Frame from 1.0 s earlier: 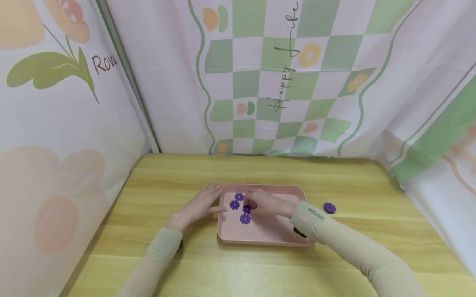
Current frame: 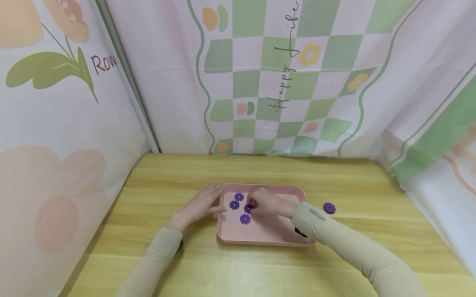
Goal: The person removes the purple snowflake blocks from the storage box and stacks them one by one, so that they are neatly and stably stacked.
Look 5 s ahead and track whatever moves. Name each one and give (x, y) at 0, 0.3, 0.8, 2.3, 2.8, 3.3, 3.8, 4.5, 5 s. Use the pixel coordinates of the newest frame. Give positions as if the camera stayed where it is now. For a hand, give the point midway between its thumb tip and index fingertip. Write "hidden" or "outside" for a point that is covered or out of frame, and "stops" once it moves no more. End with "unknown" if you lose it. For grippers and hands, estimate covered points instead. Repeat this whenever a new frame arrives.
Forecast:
purple snowflake block: (248, 209) (249, 209) (254, 209) (276, 200) (289, 197) (299, 197) (310, 198) (322, 200) (327, 204)
right hand: (260, 209) (261, 209) (265, 209) (288, 203) (301, 200) (311, 200) (321, 201) (334, 203) (338, 206)

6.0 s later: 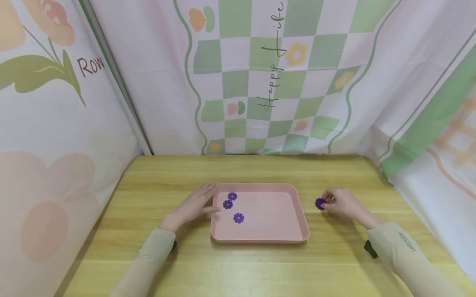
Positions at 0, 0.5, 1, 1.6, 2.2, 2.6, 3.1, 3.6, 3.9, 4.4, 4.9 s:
right hand: (332, 204) (333, 202) (325, 198) (313, 196) (301, 195) (294, 194) (283, 192) (271, 192) (264, 193) (258, 197) (251, 205)

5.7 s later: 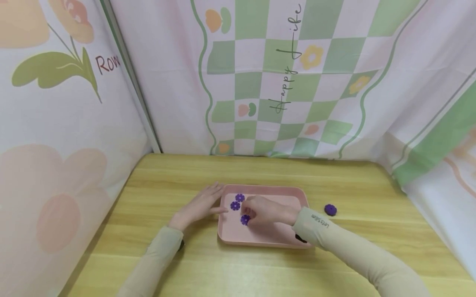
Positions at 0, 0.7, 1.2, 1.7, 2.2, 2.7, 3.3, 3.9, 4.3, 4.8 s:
purple snowflake block: (245, 219) (245, 220) (245, 220) (246, 219) (253, 215) (264, 209) (280, 203) (295, 199) (306, 198) (316, 200)
right hand: (256, 219) (255, 220) (256, 219) (257, 219) (266, 215) (275, 210) (292, 205) (307, 201) (317, 201) (329, 202)

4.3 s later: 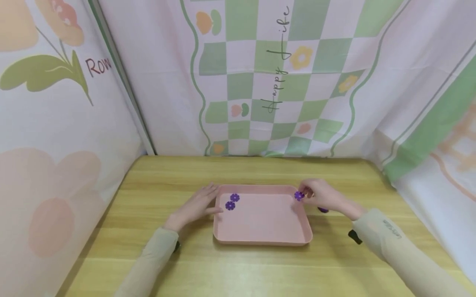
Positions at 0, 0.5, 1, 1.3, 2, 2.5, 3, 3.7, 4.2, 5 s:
purple snowflake block: (299, 196) (309, 197) (318, 199) (321, 202) (323, 204) stops
right hand: (310, 198) (321, 199) (328, 202) (331, 204) (334, 206) (334, 207) (335, 205) (321, 198) (306, 192) (281, 191)

